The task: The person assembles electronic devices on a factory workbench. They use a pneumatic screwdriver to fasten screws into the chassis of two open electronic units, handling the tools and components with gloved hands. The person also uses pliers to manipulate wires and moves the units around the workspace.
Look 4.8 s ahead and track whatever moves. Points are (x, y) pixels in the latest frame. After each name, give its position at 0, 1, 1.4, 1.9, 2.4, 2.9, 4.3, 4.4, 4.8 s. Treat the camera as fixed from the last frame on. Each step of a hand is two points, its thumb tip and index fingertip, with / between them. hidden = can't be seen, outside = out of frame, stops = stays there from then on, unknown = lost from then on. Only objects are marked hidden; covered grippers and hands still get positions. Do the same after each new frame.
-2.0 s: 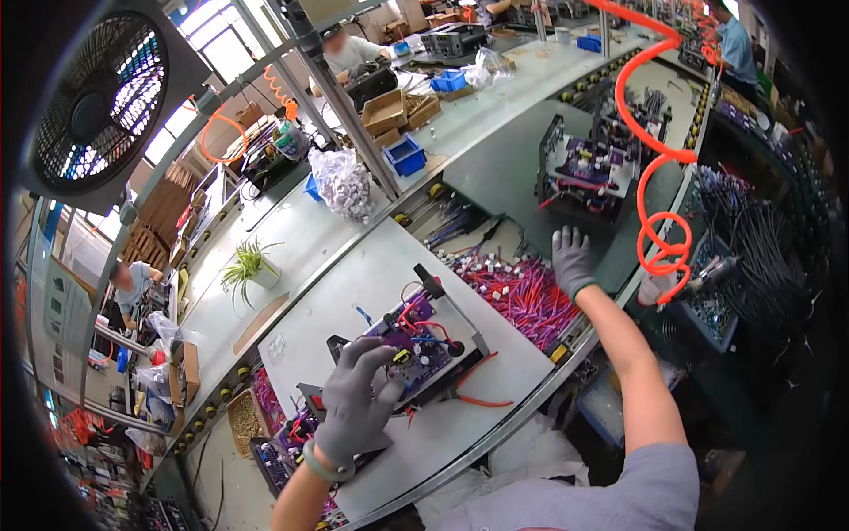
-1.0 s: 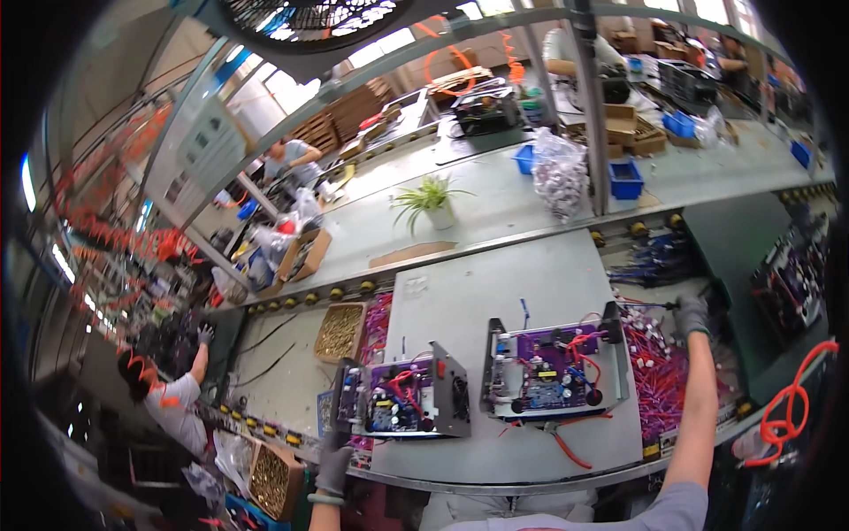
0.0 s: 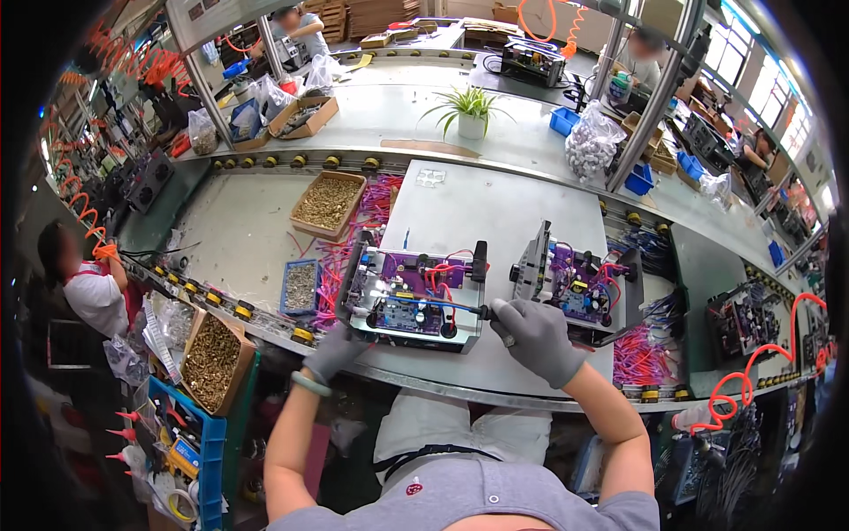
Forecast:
black power cable: (511, 316) (508, 315) (502, 312) (502, 313) (488, 315) hidden (564, 348) stops
left hand: (367, 344)/(368, 324) (442, 312)/(445, 303) (446, 258)/(451, 257) (457, 270)/(450, 264) (449, 281)/(442, 282) (457, 279)/(452, 276) (452, 270)/(448, 265) stops
right hand: (498, 323)/(497, 307) (495, 312)/(498, 306) (493, 271)/(488, 239) (479, 264)/(484, 234) (476, 284)/(488, 254) (477, 284)/(486, 253) (475, 290)/(487, 252) stops

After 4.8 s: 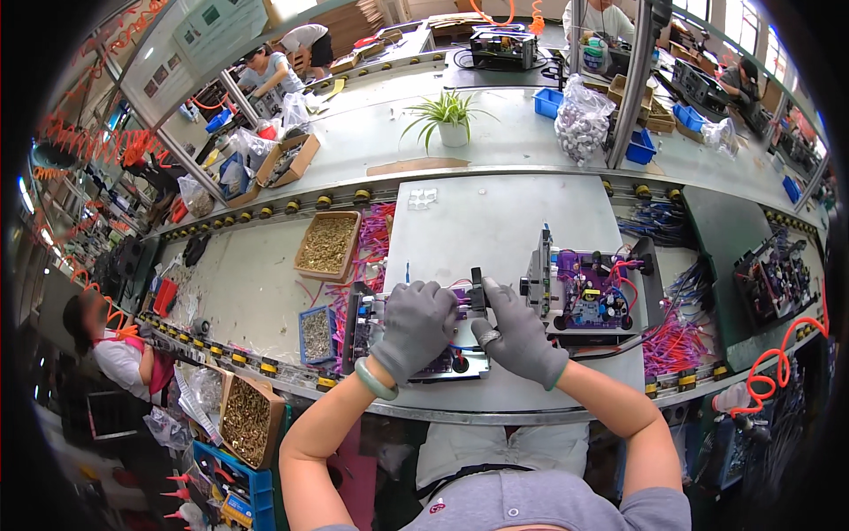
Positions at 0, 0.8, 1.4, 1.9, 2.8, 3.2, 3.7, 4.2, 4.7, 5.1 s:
black power cable: (584, 357) (554, 350) (608, 351) stops
black power cable: hidden hidden (645, 253) (665, 304) (655, 300) (654, 308) stops
left hand: (452, 306)/(447, 302) (403, 300)/(400, 284) (353, 311)/(347, 302) (554, 257)/(565, 244) (639, 303)/(636, 299) (632, 315)/(639, 308) (637, 312)/(640, 308) (643, 309)/(634, 304) stops
right hand: (478, 323)/(487, 279) (593, 298)/(600, 255) (646, 264)/(647, 260) (659, 307)/(664, 290) (659, 304)/(665, 301) (664, 309)/(672, 304) (665, 309)/(667, 306) (657, 310)/(660, 305) (661, 312)/(661, 303) (653, 307)/(655, 298)

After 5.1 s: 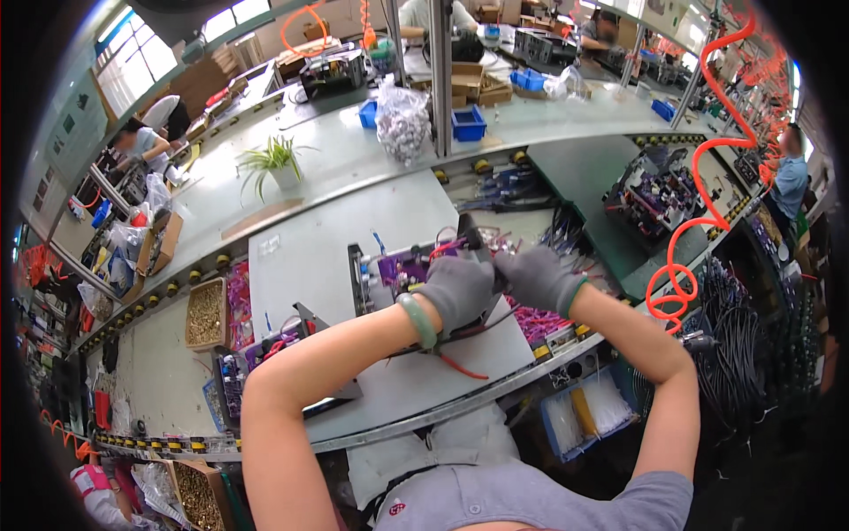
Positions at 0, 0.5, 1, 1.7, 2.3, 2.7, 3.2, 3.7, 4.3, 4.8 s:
black power cable: (500, 276) (512, 274) (505, 275) (481, 282) stops
left hand: (484, 287)/(476, 281) (474, 226)/(478, 230) (478, 234)/(474, 236) (456, 251)/(452, 245) (449, 257)/(442, 252) (448, 257)/(442, 253) (453, 258)/(448, 256) (470, 244)/(463, 242) (456, 252)/(450, 252) (453, 253)/(449, 248)
right hand: (508, 276)/(507, 267) (511, 230)/(505, 204) (492, 229)/(489, 215) (467, 249)/(467, 237) (469, 248)/(470, 230) (474, 250)/(474, 239) (474, 250)/(473, 240) (474, 239)/(476, 229) (476, 257)/(476, 243) (478, 254)/(476, 242)

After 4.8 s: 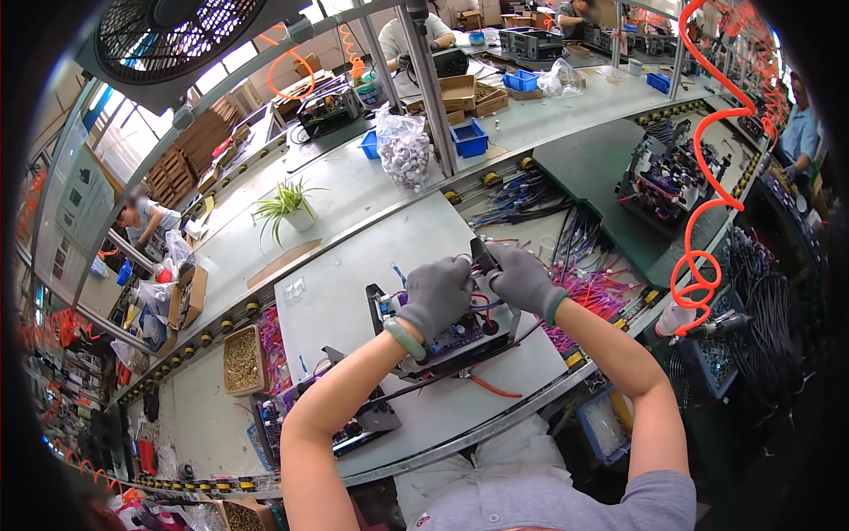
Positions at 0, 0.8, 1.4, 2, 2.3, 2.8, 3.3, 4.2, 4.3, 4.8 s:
open electronic unit with purple board: (325, 412) (325, 412) (336, 408) (316, 352) (340, 378) stops
open electronic unit with purple board: (446, 319) (450, 316) (444, 320) (424, 268) (451, 300) (461, 305) (443, 310) stops
black power cable: (497, 304) (525, 235) stops
silver pneumatic screwdriver: (724, 325) hidden hidden hidden hidden hidden (726, 290) (694, 306) (620, 336) (519, 381)
left hand: (468, 278)/(464, 274) (424, 295)/(424, 275) (343, 457)/(311, 433) (295, 382)/(292, 392) (316, 403)/(325, 422) (266, 509)/(254, 504) (262, 467)/(256, 459) (242, 448)/(243, 448) (309, 427)/(318, 423) (384, 398)/(403, 398)
right hand: (494, 274)/(490, 262) (491, 270)/(490, 258) (500, 334)/(490, 312) (419, 230)/(421, 221) (456, 256)/(451, 241) (536, 271)/(524, 240) (722, 284)/(732, 261) (659, 336)/(671, 260) (590, 385)/(593, 280) (458, 451)/(439, 360)

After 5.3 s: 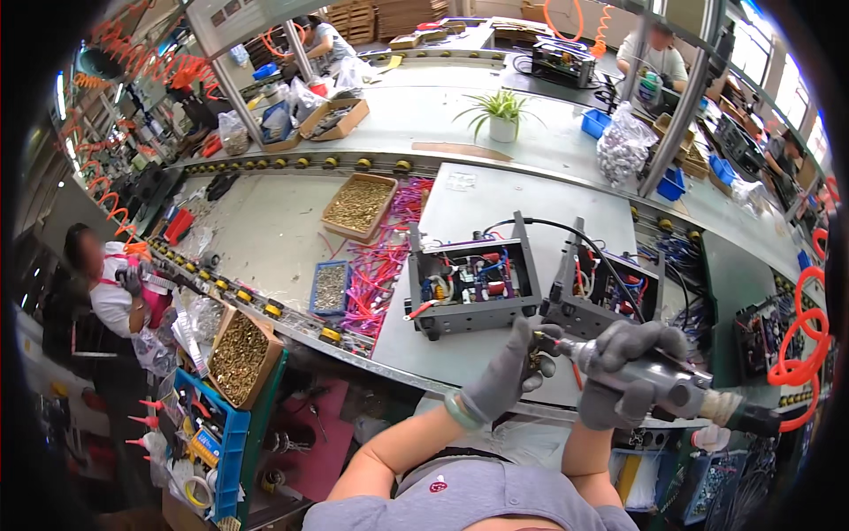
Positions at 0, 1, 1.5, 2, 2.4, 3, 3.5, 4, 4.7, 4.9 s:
silver pneumatic screwdriver: (657, 381) (673, 360) (667, 353) (641, 315) (622, 297) (586, 245) (540, 220) (526, 226) (460, 202) (461, 201)
small brass screw: (537, 336) (555, 353) (551, 356) (521, 341) (511, 333) hidden hidden hidden hidden hidden
left hand: (520, 317)/(551, 334) (452, 276)/(433, 257) (442, 286)/(429, 271) (453, 278)/(443, 272) (448, 278)/(442, 271) (450, 278)/(444, 274) (447, 269)/(442, 268) (448, 276)/(442, 278) (418, 249)/(428, 242) (374, 285)/(383, 279)
right hand: (644, 400)/(671, 319) (653, 373)/(666, 304) (658, 359)/(661, 300) (618, 324)/(621, 270) (594, 304)/(599, 257) (544, 242)/(559, 212) (497, 214)/(517, 195) (477, 225)/(497, 203) (432, 221)/(443, 201) (432, 222)/(439, 204)

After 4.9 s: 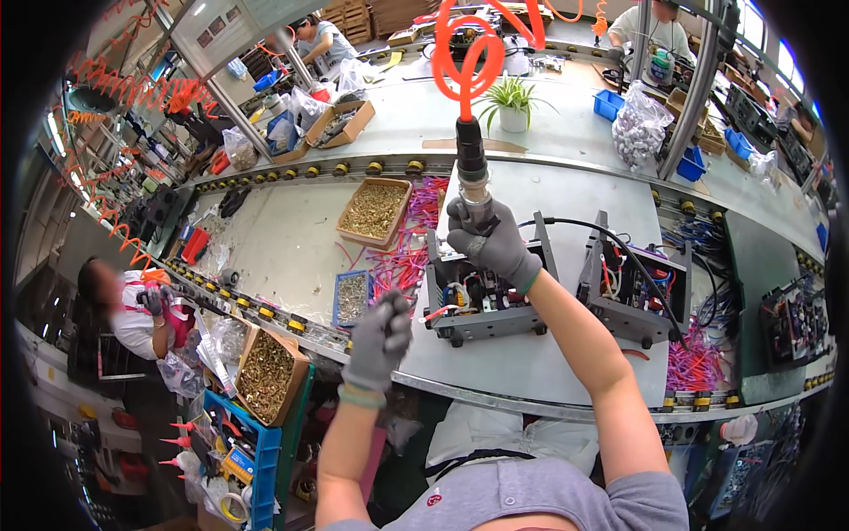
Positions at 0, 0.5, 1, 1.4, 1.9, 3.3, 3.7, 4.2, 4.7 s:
silver pneumatic screwdriver: (475, 206) (624, 365) (637, 372) (641, 358) (647, 347) (552, 268) (474, 267) (647, 329) (707, 398)
small brass screw: hidden (513, 364) (524, 363) (511, 364) (504, 383) hidden hidden hidden hidden
left hand: (393, 300)/(402, 293) (495, 357)/(520, 355) (504, 350)/(530, 359) (488, 347)/(517, 353) (441, 317)/(460, 316) (462, 313)/(458, 312) (467, 303)/(467, 296) (435, 361)/(448, 357) (578, 357)/(590, 369)
right hand: (446, 232)/(452, 211) (592, 381)/(604, 311) (612, 400)/(618, 328) (625, 377)/(627, 307) (632, 369)/(630, 301) (498, 289)/(511, 252) (444, 290)/(446, 257) (589, 362)/(591, 289) (685, 412)/(699, 351)

